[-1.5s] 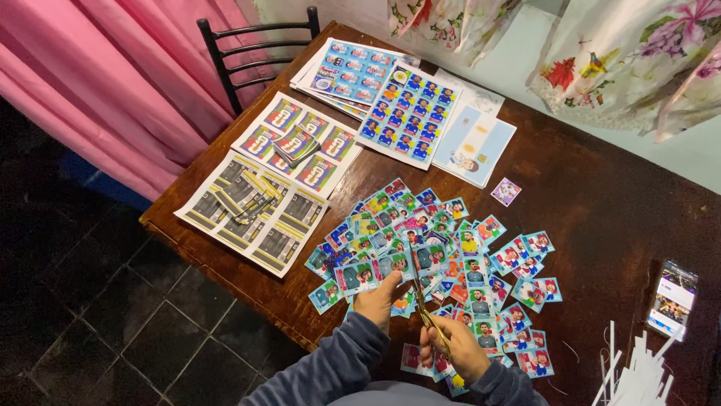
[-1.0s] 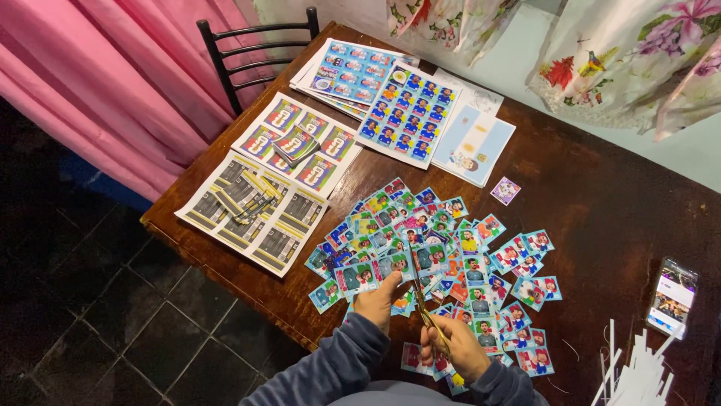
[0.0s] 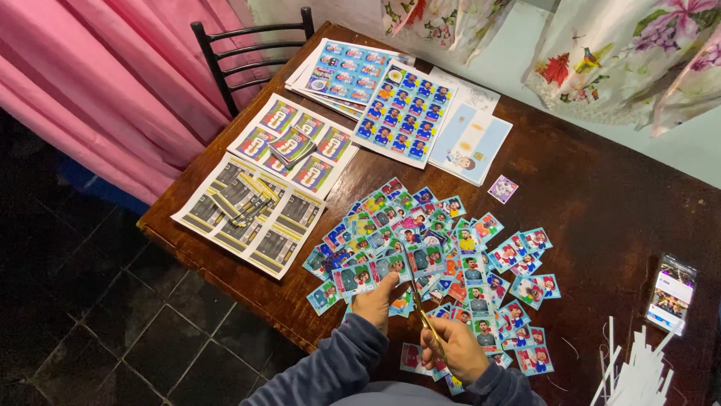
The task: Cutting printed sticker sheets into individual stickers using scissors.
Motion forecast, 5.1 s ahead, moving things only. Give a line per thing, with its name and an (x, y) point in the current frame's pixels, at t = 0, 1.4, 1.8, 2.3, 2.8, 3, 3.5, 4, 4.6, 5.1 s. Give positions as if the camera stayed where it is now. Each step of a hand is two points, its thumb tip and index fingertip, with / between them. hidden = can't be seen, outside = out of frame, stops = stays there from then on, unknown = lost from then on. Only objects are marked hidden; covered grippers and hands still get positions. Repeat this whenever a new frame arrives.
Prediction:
gold-handled scissors: (420, 307) (431, 284) (451, 266) (418, 312) (416, 310) (416, 310) (417, 310) (415, 310) (413, 309) (403, 307)
strip of grey-shirt player stickers: (388, 268) (374, 274) (402, 279) (396, 265) (399, 266) (399, 266) (399, 266) (398, 265) (397, 264) (365, 273)
left hand: (392, 274)/(397, 269) (396, 278)/(399, 272) (390, 281)/(392, 278) (386, 271)/(387, 265) (390, 273)/(389, 267) (390, 273)/(389, 266) (390, 272)/(389, 266) (388, 272)/(388, 266) (387, 272)/(386, 266) (369, 272)/(371, 268)
right hand: (425, 329)/(424, 343) (427, 309)/(423, 314) (443, 289)/(440, 296) (421, 345)/(423, 353) (421, 337)/(420, 350) (420, 336)/(420, 349) (419, 334)/(421, 348) (418, 335)/(422, 350) (417, 335)/(418, 347) (405, 334)/(412, 344)

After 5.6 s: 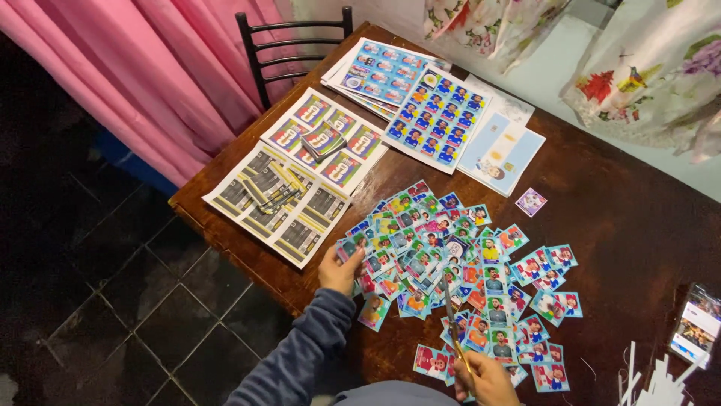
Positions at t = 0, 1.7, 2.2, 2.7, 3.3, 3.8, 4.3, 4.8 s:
gold-handled scissors: (453, 329) hidden hidden hidden (551, 348) (592, 359) (549, 397) (484, 384)
sticker strip with yellow-shirt player: (496, 300) hidden hidden hidden outside outside (497, 396) (493, 405)
left hand: (362, 250)/(356, 247) (378, 309)/(379, 305) (376, 320)/(375, 312) (447, 323)/(441, 309) (492, 328)/(487, 327) (461, 387)/(466, 383) (462, 335)/(469, 334) (460, 334)/(463, 331)

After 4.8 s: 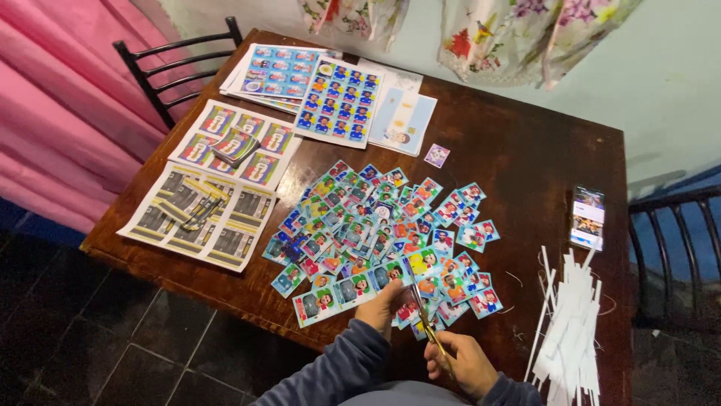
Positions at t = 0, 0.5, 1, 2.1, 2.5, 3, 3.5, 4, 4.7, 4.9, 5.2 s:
gold-handled scissors: (425, 318) (418, 320) (417, 323) (416, 323) (413, 320) (413, 320) (411, 318) (430, 277) (434, 298) (415, 328) (413, 323)
sticker strip with yellow-shirt player: (366, 286) (363, 290) (363, 292) (362, 293) (360, 293) (360, 294) (358, 293) (361, 303) (346, 266) (342, 258) (352, 260)
left hand: (395, 283)/(399, 281) (391, 288)/(394, 288) (392, 291)/(395, 290) (391, 291)/(396, 290) (389, 290)/(394, 290) (388, 290)/(392, 290) (386, 291)/(391, 291) (405, 305)/(415, 306) (348, 275)/(341, 264) (341, 266)/(333, 252) (352, 269)/(352, 260)
right hand: (430, 348)/(429, 358) (423, 343)/(423, 354) (425, 342)/(421, 356) (423, 341)/(419, 355) (419, 342)/(418, 353) (418, 345)/(419, 356) (415, 344)/(418, 356) (420, 307)/(419, 312) (431, 324)/(430, 330) (415, 356)/(422, 361) (415, 354)/(424, 356)

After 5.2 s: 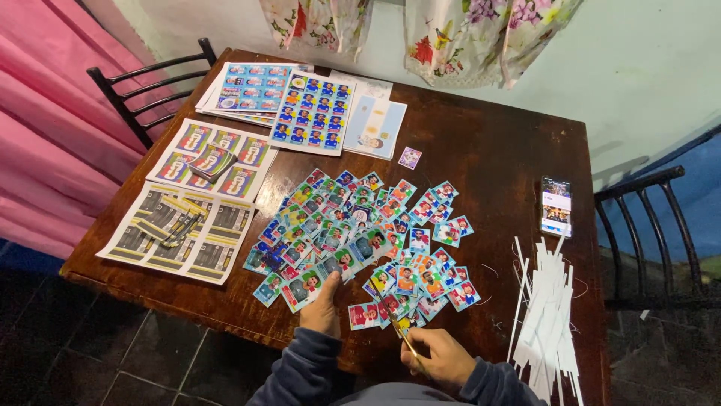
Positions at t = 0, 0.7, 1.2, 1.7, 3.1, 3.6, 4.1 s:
gold-handled scissors: (397, 326) (398, 318) (399, 316) (397, 317) (395, 317) (394, 317) (405, 309)
sticker strip with yellow-shirt player: (335, 268) (355, 280) (364, 286) (362, 286) (360, 286) (360, 287) (346, 293)
left hand: (334, 276)/(334, 269) (353, 286)/(360, 284) (359, 290)/(362, 284) (358, 291)/(364, 283) (355, 291)/(362, 283) (355, 292)/(359, 286) (356, 293)/(365, 290)
right hand: (399, 356)/(410, 358) (408, 345)/(405, 355) (407, 341)/(404, 353) (405, 341)/(404, 354) (402, 340)/(404, 354) (401, 342)/(404, 355) (402, 332)/(402, 338)

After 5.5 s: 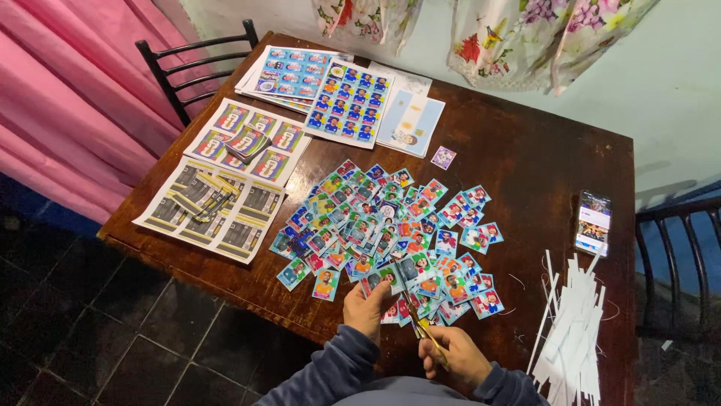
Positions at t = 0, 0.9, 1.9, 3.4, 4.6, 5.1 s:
gold-handled scissors: (415, 318) (414, 318) (414, 317) (569, 358) hidden hidden
left hand: (384, 283)/(387, 279) (384, 284)/(387, 280) (383, 283)/(385, 279) (348, 302)/(341, 288) (348, 285)/(353, 266) (354, 287)/(345, 260)
right hand: (422, 339)/(424, 355) (421, 340)/(424, 356) (420, 342)/(425, 357) (556, 387)/(567, 391) unknown

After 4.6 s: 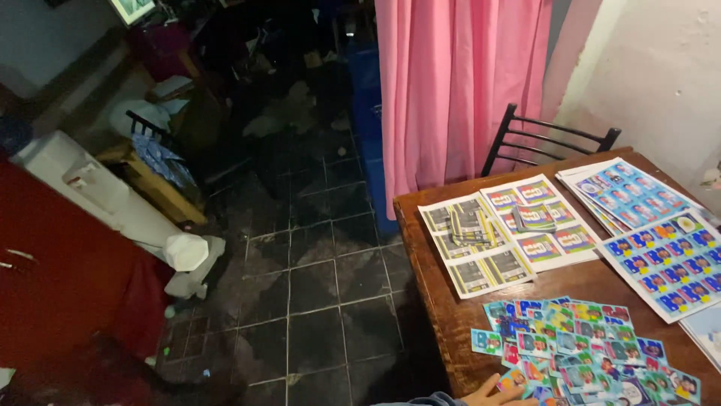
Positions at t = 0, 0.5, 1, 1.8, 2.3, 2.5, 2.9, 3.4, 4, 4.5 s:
pile of cut stickers: (580, 355) outside outside outside outside outside (574, 405) outside outside outside
left hand: outside/(526, 399) outside/(531, 387) outside/(549, 370) (470, 376)/(527, 358) (496, 393)/(553, 373) outside/(552, 393) (510, 402)/(547, 376) (516, 384)/(550, 352) (531, 402)/(576, 376) (518, 387)/(544, 353)

